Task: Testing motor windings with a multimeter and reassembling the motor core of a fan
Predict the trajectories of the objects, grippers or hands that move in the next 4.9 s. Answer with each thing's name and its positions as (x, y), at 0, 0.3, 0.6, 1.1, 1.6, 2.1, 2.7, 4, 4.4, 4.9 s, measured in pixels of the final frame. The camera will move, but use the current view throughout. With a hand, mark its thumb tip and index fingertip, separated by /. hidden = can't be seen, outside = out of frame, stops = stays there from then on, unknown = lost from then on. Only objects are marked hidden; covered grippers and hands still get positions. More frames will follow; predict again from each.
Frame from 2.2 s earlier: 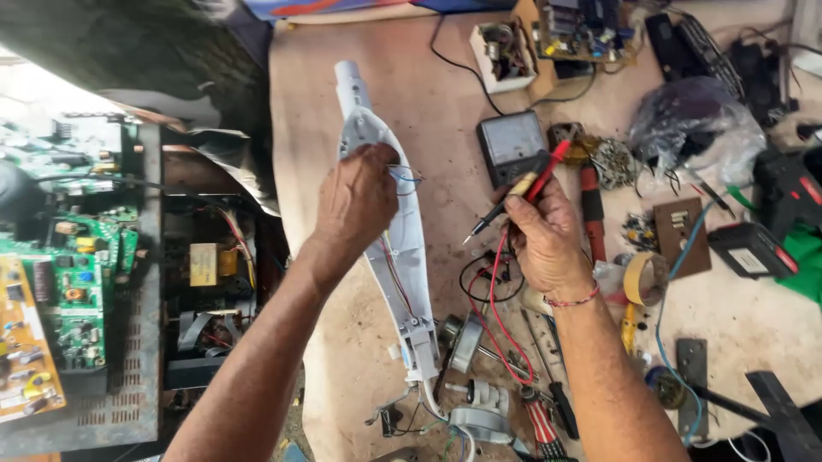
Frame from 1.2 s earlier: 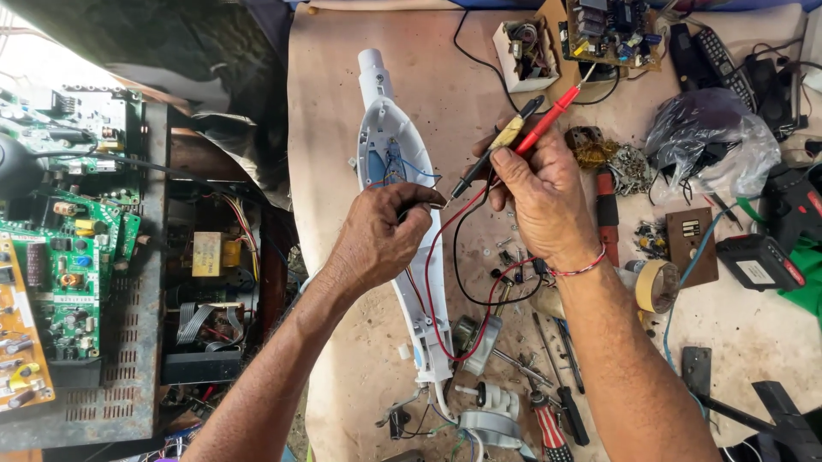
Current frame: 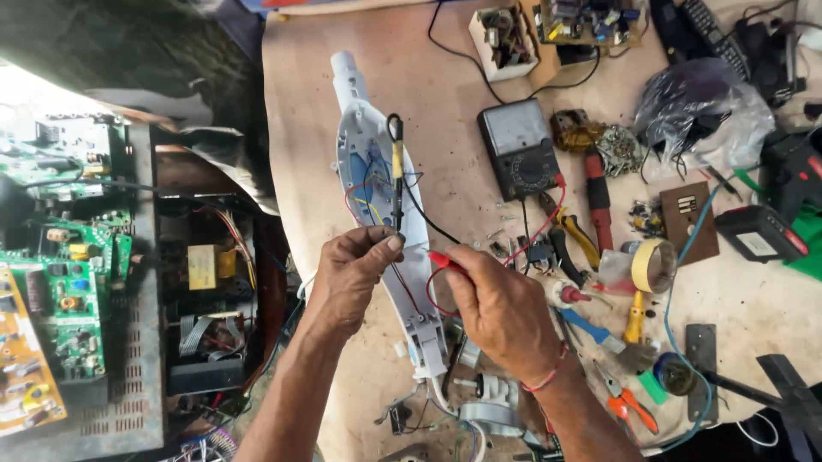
red multimeter probe: (447, 263) (429, 260) (430, 256) (528, 254) (482, 207) (406, 200) (401, 193) (402, 183) (408, 182) (403, 171)
black multimeter probe with yellow tape: (397, 173) (410, 187) (419, 188) (351, 151) (316, 162) (329, 166) (330, 167) (335, 165) stops
thin dark brown wire: (403, 285) (408, 293) (412, 289) (386, 261) (380, 249) (374, 245) (372, 237) (375, 232) stops
left hand: (402, 239)/(402, 241) (405, 249)/(407, 249) (403, 248)/(405, 251) (357, 200)/(358, 201) (343, 196)/(344, 192) stops
right hand: (449, 277)/(443, 247) (439, 273)/(432, 255) (446, 267)/(431, 246) (534, 279)/(509, 243) (475, 208)/(468, 188) (394, 193)/(394, 186) (388, 185)/(388, 177) (388, 176)/(386, 169) (397, 172)/(395, 164) (391, 164)/(391, 156)

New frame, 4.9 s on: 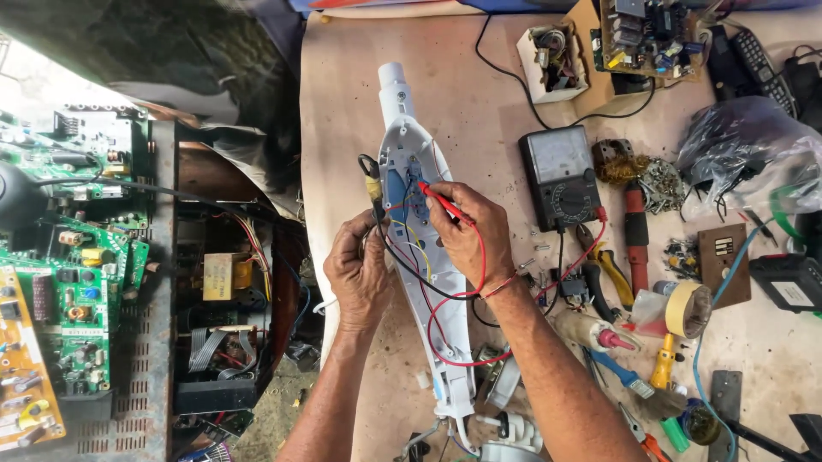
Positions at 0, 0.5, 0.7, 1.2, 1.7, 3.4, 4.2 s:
red multimeter probe: (443, 203) (438, 204) (438, 206) (487, 230) (609, 285) hidden hidden
black multimeter probe with yellow tape: (374, 190) (370, 189) (366, 190) (383, 197) (562, 286) hidden hidden
thin dark brown wire: (414, 269) (409, 265) (406, 264) (421, 279) (461, 335) hidden (387, 271)
left hand: (379, 223)/(382, 222) (380, 222)/(382, 223) (383, 223)/(384, 222) (384, 224)/(385, 224) (488, 268)/(485, 269) (387, 371)/(367, 343) (378, 362)/(382, 339)
right hand: (431, 195)/(431, 185) (425, 197)/(424, 186) (425, 198)/(424, 186) (473, 217)/(466, 202) (599, 306)/(612, 264) outside outside/(600, 449)

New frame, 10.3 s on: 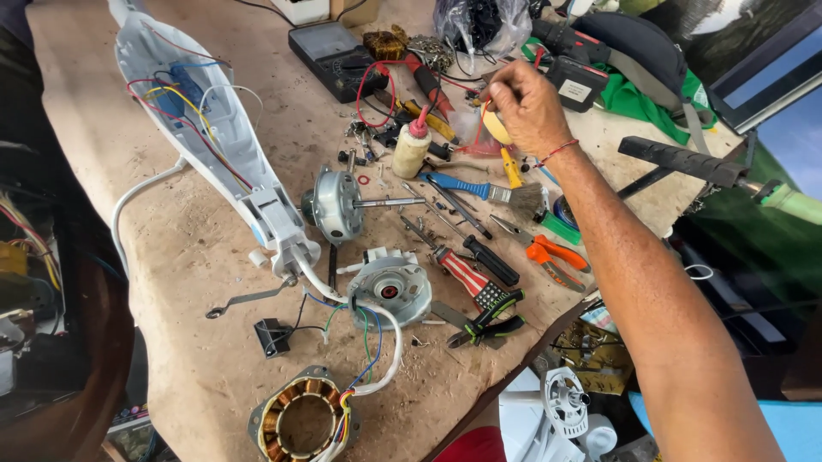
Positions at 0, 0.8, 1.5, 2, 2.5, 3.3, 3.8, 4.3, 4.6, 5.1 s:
red cable tie: (483, 113) outside outside outside outside outside outside outside outside outside
right hand: (494, 87)/(493, 90) outside outside outside outside outside outside outside outside outside

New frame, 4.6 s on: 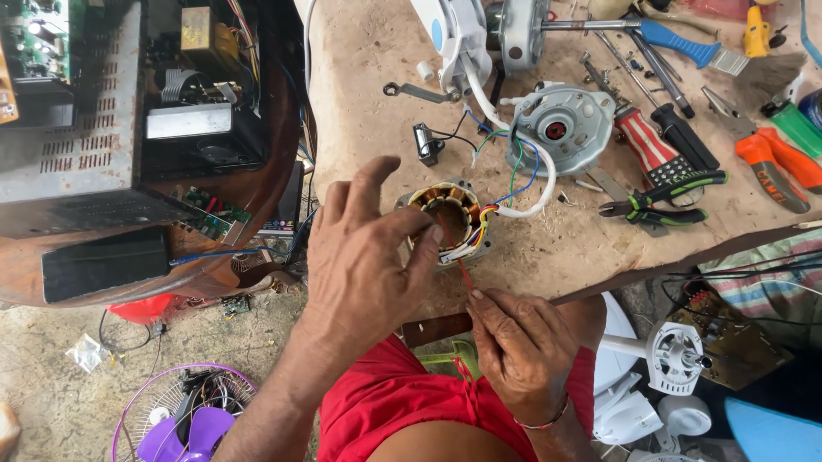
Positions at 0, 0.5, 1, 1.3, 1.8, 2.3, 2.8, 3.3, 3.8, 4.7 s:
red cable tie: (465, 275) (465, 273) (474, 265) (477, 263) (476, 265) (469, 262) (479, 266) (476, 264) (469, 260) (471, 254)
left hand: (437, 234)/(429, 231) (455, 236)/(461, 228) (460, 254)/(467, 247) (462, 260)/(462, 256) (459, 250)/(456, 251) (460, 252)/(455, 255) (458, 253)/(448, 258) (455, 252)/(445, 262) (452, 253)/(445, 260) (463, 264)/(460, 251)
right hand: (470, 306)/(471, 295) (471, 301)/(471, 291) (472, 272)/(492, 271) (475, 272)/(490, 269) (475, 275)/(488, 272) (473, 275)/(481, 268) (481, 274)/(490, 271) (479, 275)/(490, 271) (475, 271)/(481, 268) (473, 267)/(478, 254)

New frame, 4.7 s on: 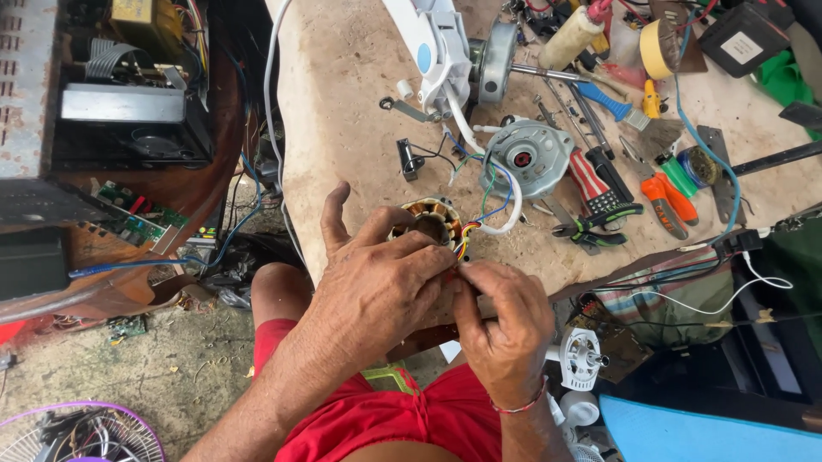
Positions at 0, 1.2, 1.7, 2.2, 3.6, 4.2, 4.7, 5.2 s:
red cable tie: (459, 266) (455, 273) (453, 274) (450, 274) (443, 267) (443, 266) (440, 264) (439, 259)
left hand: (454, 275)/(449, 262) (426, 276)/(431, 268) (428, 274)/(424, 262) (427, 273)/(424, 264) (425, 292)/(431, 268) (421, 296)/(431, 268) (421, 291)/(429, 266) (422, 289)/(430, 270)
right hand: (458, 278)/(464, 266) (454, 278)/(456, 255) (460, 269)/(458, 253) (459, 269)/(451, 252) (460, 265)/(454, 260) (464, 290)/(448, 281) (452, 255)/(450, 254) (474, 257)/(478, 238)

